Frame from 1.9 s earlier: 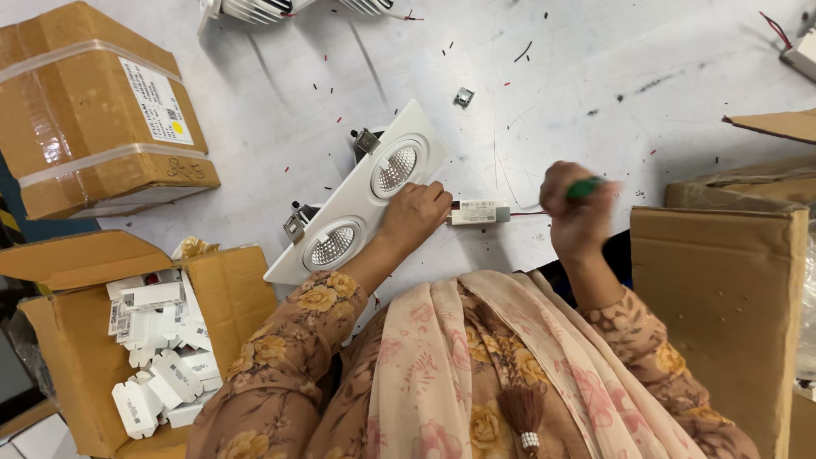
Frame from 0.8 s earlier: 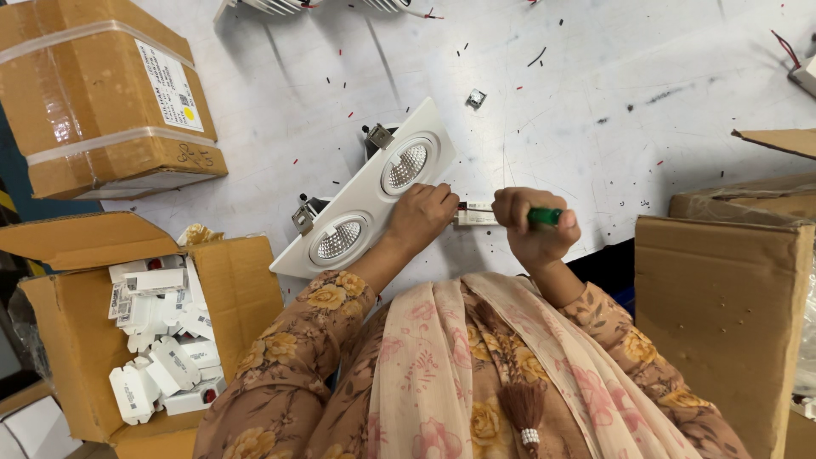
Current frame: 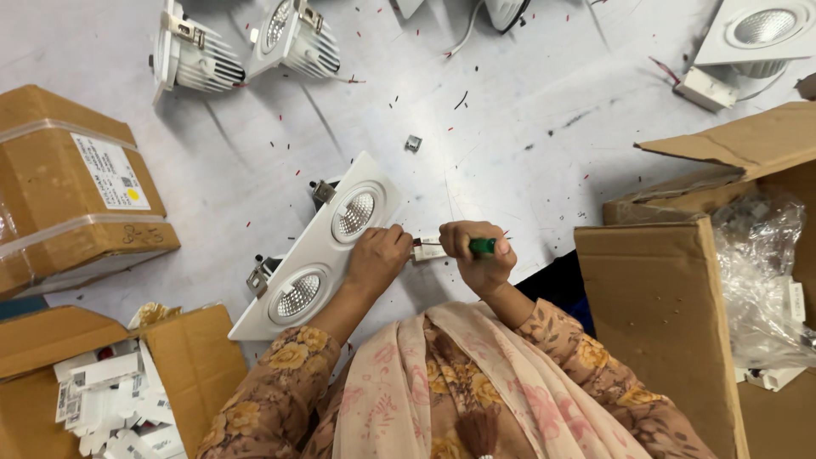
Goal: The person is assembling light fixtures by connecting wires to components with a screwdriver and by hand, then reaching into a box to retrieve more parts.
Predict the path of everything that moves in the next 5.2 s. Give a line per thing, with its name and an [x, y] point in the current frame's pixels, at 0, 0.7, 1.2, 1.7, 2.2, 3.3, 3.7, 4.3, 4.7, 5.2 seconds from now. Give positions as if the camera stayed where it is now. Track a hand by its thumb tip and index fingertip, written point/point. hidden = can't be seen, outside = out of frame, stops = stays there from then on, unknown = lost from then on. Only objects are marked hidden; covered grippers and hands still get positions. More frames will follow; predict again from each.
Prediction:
green-handled screwdriver: [468, 245] [464, 244] [470, 247] [471, 249] [468, 244] [476, 238] [477, 238] [483, 246] [482, 252] [482, 255]
right hand: [506, 239]/[474, 262] [488, 236]/[457, 261] [493, 242]/[465, 262] [491, 244]/[466, 262] [491, 239]/[463, 259] [511, 231]/[484, 249] [510, 231]/[484, 248] [510, 236]/[485, 255] [508, 242]/[488, 258] [507, 242]/[487, 260]

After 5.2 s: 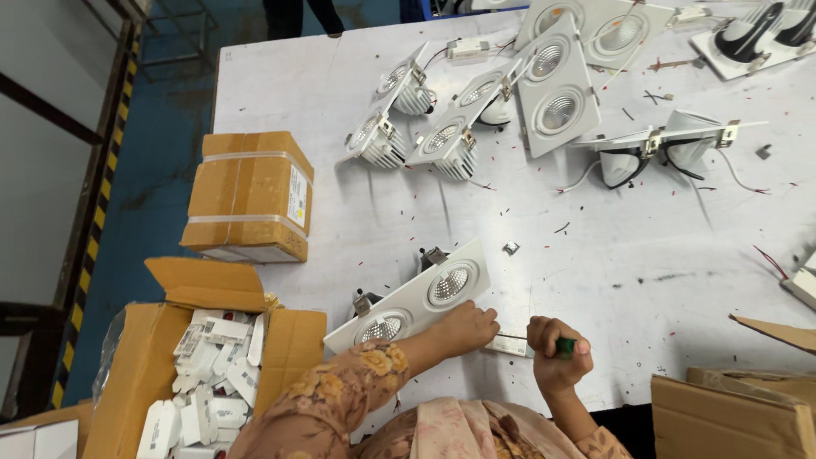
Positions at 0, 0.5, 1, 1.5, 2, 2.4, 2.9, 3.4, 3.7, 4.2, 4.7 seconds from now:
green-handled screwdriver: [552, 344] [548, 344] [548, 346] [544, 348] [555, 340] [570, 329] [520, 341] stops
white LED driver with wires: [509, 344] [509, 344] [509, 344] [509, 344] [509, 344] [509, 344] [500, 335] [498, 336] [498, 335] [497, 332] [496, 328]
left hand: [482, 332]/[482, 331] [476, 330]/[478, 330] [478, 331]/[477, 329] [480, 330]/[480, 331] [479, 333]/[482, 331] [481, 332]/[481, 327] [485, 328]/[483, 321] [485, 328]/[481, 321] [476, 324]/[481, 322] [453, 340]/[479, 322] [460, 330]/[478, 318]
right hand: [581, 339]/[556, 353] [580, 340]/[551, 355] [580, 343]/[549, 358] [574, 349]/[543, 360] [585, 338]/[549, 350] [587, 324]/[555, 335] [499, 351]/[510, 318] [495, 350]/[508, 326] [496, 348]/[508, 324] [497, 346]/[509, 321] [497, 343]/[510, 316]

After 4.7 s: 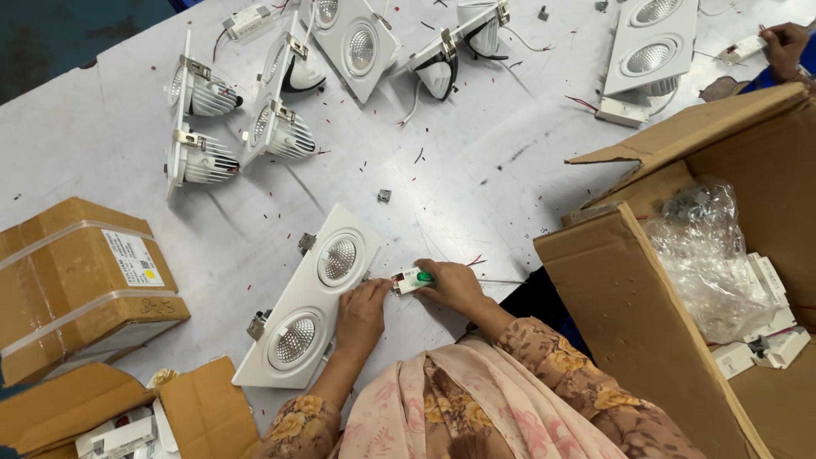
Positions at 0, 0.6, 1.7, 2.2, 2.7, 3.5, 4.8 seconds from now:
green-handled screwdriver: [433, 277] [460, 264] [469, 192] stops
white LED driver with wires: [411, 280] [424, 267] [425, 279] [411, 282] [412, 274] [417, 277] [412, 281]
small grey terminal cover: [384, 195] [384, 195] hidden [393, 281] [393, 272] [402, 280] [394, 286]
left hand: [378, 302]/[388, 282] [373, 292]/[382, 274] [424, 222]/[425, 210] [389, 273]/[382, 261] [392, 324]/[389, 315] [394, 327]/[391, 319] [404, 296]/[403, 288]
right hand: [417, 293]/[417, 263] [438, 280]/[439, 249] [444, 255]/[445, 225] [405, 289]/[399, 270] [406, 273]/[401, 262] [409, 286]/[410, 271] [398, 288]/[405, 272]

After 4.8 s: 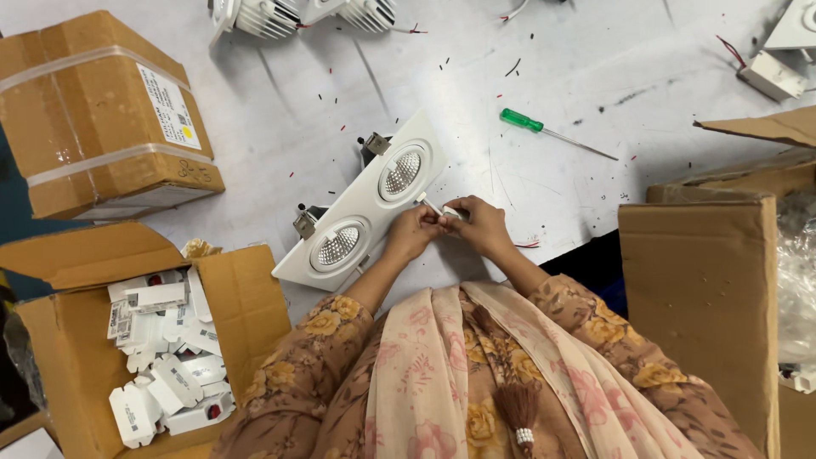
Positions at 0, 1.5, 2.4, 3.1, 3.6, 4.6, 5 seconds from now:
white LED driver with wires: [456, 217] [468, 232] [456, 226] [492, 197] stops
small grey terminal cover: [442, 218] [442, 216] hidden [467, 192] stops
left hand: [442, 230]/[442, 221] [452, 225]/[440, 220] [447, 221]/[441, 217] [458, 260]/[458, 253] [471, 290]/[469, 278] [442, 320]/[439, 305] [434, 324]/[431, 311]
right hand: [442, 221]/[452, 206] [447, 207]/[448, 210] [446, 205]/[451, 204] [637, 329]/[640, 328] outside [767, 342]/[756, 321] [766, 363]/[752, 346]

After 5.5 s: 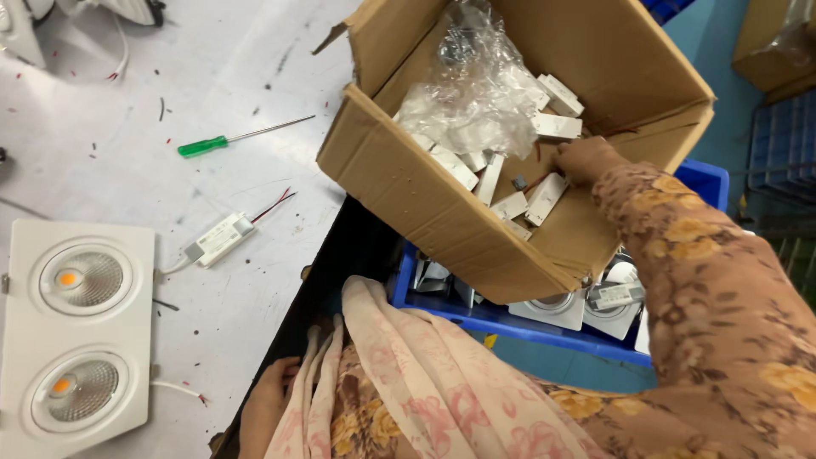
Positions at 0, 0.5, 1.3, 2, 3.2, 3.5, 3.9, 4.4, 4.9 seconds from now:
white twin downlight fixture: [79, 334] [79, 334] [79, 334] [79, 334] [79, 334] [79, 334] [79, 334] [79, 334] [103, 322]
white LED driver with wires: hidden hidden hidden hidden [596, 80] [395, 208] [256, 307] [239, 292] [242, 285]
left hand: [300, 375]/[295, 360] [315, 373]/[309, 358] [319, 373]/[309, 356] [313, 361]/[308, 348] [317, 326]/[318, 313] [339, 309]/[334, 269] [261, 330]/[300, 317] [213, 399]/[216, 388] [212, 323]/[205, 320]
right hand: [574, 177]/[564, 165] [523, 192]/[527, 169] [580, 167]/[580, 163] [579, 185]/[572, 177] [651, 60]/[640, 64] [407, 159]/[384, 151] [262, 283]/[253, 291] [253, 303]/[219, 286] [265, 302]/[264, 295]

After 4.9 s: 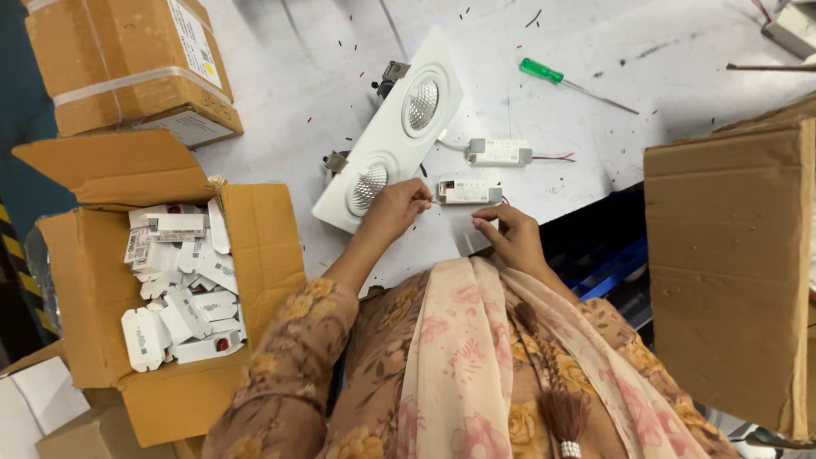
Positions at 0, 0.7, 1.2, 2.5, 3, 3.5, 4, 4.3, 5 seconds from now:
white twin downlight fixture: [390, 140] [413, 150] stops
left hand: [430, 204]/[427, 197] [453, 216]/[450, 208] [453, 217]/[449, 212] [448, 218]/[446, 213] [441, 214]/[435, 213] [445, 222]/[441, 219] [449, 223]/[441, 219] [448, 220]/[441, 217] [495, 260]/[543, 221]
right hand: [476, 223]/[478, 217] [460, 214]/[464, 209] [474, 219]/[474, 224] [463, 226]/[467, 213] [456, 224]/[457, 230] [458, 217]/[452, 206] [455, 218]/[459, 220] [472, 214]/[469, 219] [522, 180]/[517, 186]

